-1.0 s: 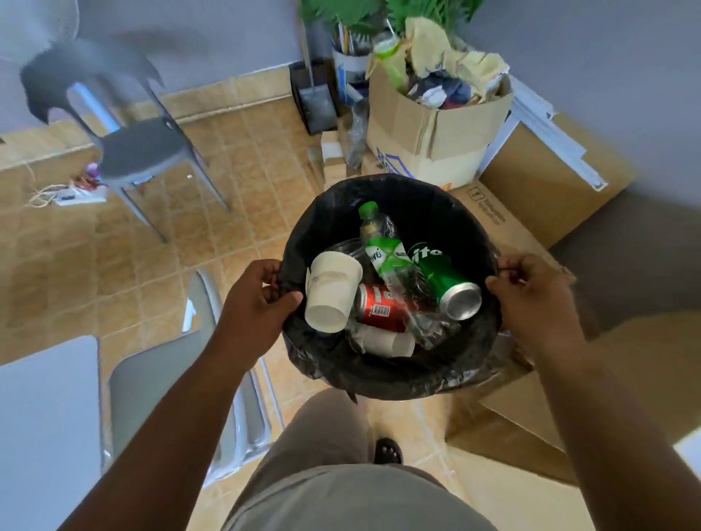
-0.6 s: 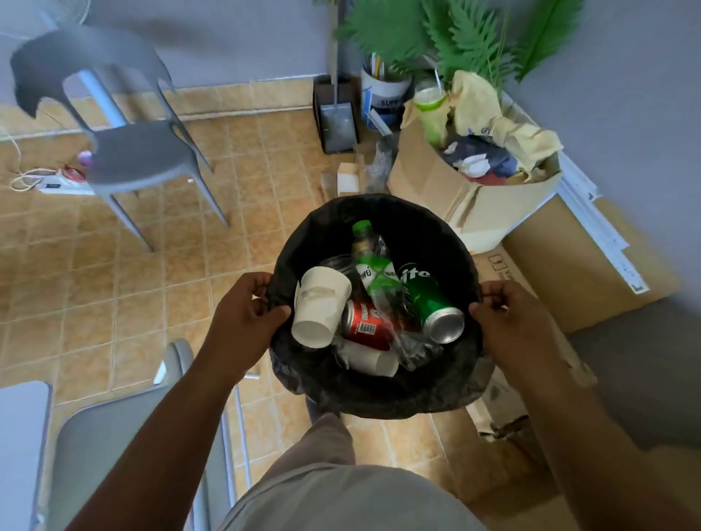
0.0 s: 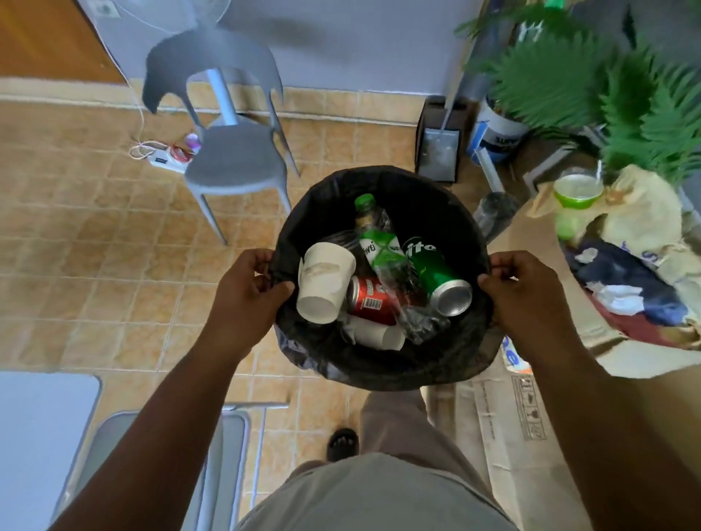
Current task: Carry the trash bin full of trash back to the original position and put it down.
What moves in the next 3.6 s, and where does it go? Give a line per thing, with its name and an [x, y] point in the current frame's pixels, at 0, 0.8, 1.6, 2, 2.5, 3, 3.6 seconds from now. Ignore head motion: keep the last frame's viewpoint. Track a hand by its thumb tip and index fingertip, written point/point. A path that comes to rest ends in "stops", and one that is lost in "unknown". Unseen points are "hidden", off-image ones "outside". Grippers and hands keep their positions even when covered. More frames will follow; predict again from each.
black-lined trash bin full of trash: [382, 277] [233, 156] [25, 181] outside [21, 257] [82, 306] [101, 329]
left hand: [291, 284]/[283, 260] [175, 203]/[152, 194] outside outside [12, 313]/outside [76, 341]/[67, 349] [99, 356]/[98, 364]
right hand: [479, 275]/[483, 266] [289, 117]/[283, 110] [95, 137]/[85, 128] [35, 160]/[23, 154] [52, 213]/[44, 210] [105, 272]/[98, 269] [118, 295]/[116, 293]

